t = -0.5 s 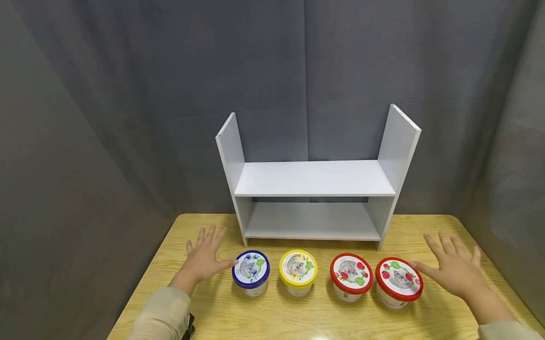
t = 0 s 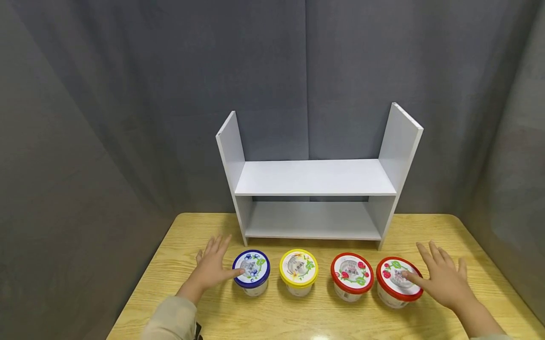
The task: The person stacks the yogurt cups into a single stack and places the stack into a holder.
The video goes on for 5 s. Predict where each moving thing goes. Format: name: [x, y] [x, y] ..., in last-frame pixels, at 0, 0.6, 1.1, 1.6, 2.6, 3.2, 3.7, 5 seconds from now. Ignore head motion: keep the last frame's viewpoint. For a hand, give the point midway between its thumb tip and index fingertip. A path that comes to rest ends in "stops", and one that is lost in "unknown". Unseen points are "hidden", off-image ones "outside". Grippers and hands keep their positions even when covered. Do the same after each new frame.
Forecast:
yogurt cup with red lid: [398, 282] [398, 282] [398, 282] [398, 282] [398, 282] [403, 280] [412, 268] [363, 250]
left hand: [241, 247] [243, 255] [245, 261] [248, 265] [248, 265] unknown
right hand: [403, 251] [399, 267] [396, 271] [397, 275] [399, 274] [405, 272] [413, 261] [367, 242]

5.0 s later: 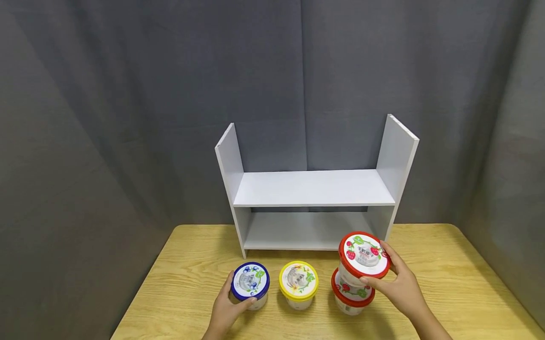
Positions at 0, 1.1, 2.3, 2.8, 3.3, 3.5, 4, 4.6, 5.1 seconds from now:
yogurt cup with red lid: [364, 261] [306, 258] [272, 261] [259, 262] [253, 263] [252, 265] [249, 265] stops
yogurt cup with blue lid: [251, 285] [251, 285] [250, 287] [250, 293] [250, 296] stops
right hand: [367, 252] [311, 250] [278, 252] [266, 251] [260, 252] stops

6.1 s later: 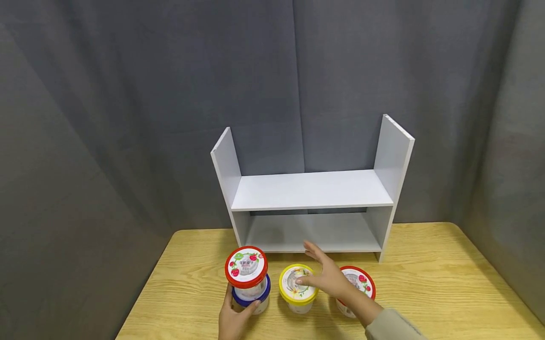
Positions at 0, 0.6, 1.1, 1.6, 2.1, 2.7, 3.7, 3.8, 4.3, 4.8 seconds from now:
yogurt cup with red lid: [358, 286] [358, 286] [358, 286] [358, 286] [353, 290] [353, 290] [354, 288] [354, 287] [350, 275] [340, 263]
right hand: [299, 254] [326, 266] [343, 269] [354, 273] [356, 280] [354, 282] [357, 279] [357, 277] [353, 266] [343, 255]

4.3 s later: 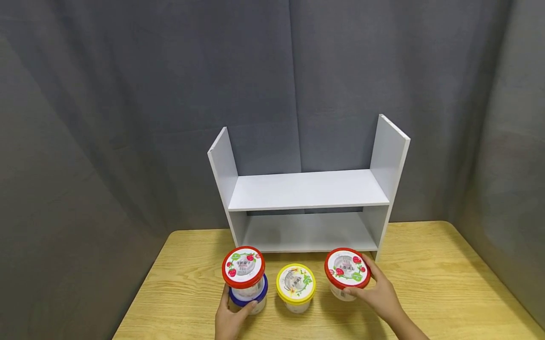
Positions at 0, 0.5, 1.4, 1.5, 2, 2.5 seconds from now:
yogurt cup with red lid: [347, 274] [337, 262] [301, 249] [297, 247] [274, 242] [252, 242]
right hand: [349, 265] [340, 255] [307, 241] [303, 239] [281, 233] [260, 231]

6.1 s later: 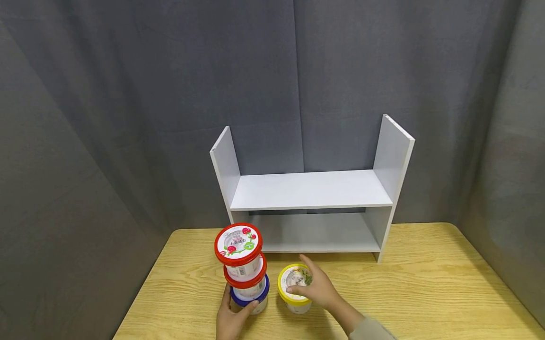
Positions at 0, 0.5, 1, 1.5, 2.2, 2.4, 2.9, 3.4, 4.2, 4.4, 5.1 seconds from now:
yogurt cup with yellow lid: [297, 288] [297, 288] [298, 288] [298, 288] [299, 289] [299, 289] [301, 278] [300, 256] [287, 227] [285, 218] [267, 208]
right hand: [293, 264] [300, 272] [303, 276] [303, 279] [303, 279] [304, 279] [306, 267] [307, 246] [295, 217] [293, 210] [279, 200]

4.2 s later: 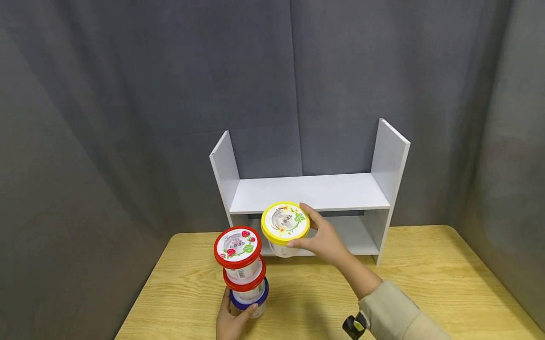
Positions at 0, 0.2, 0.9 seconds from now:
yogurt cup with yellow lid: [285, 229] [283, 220] [266, 211]
right hand: [293, 220] [291, 213] [277, 202]

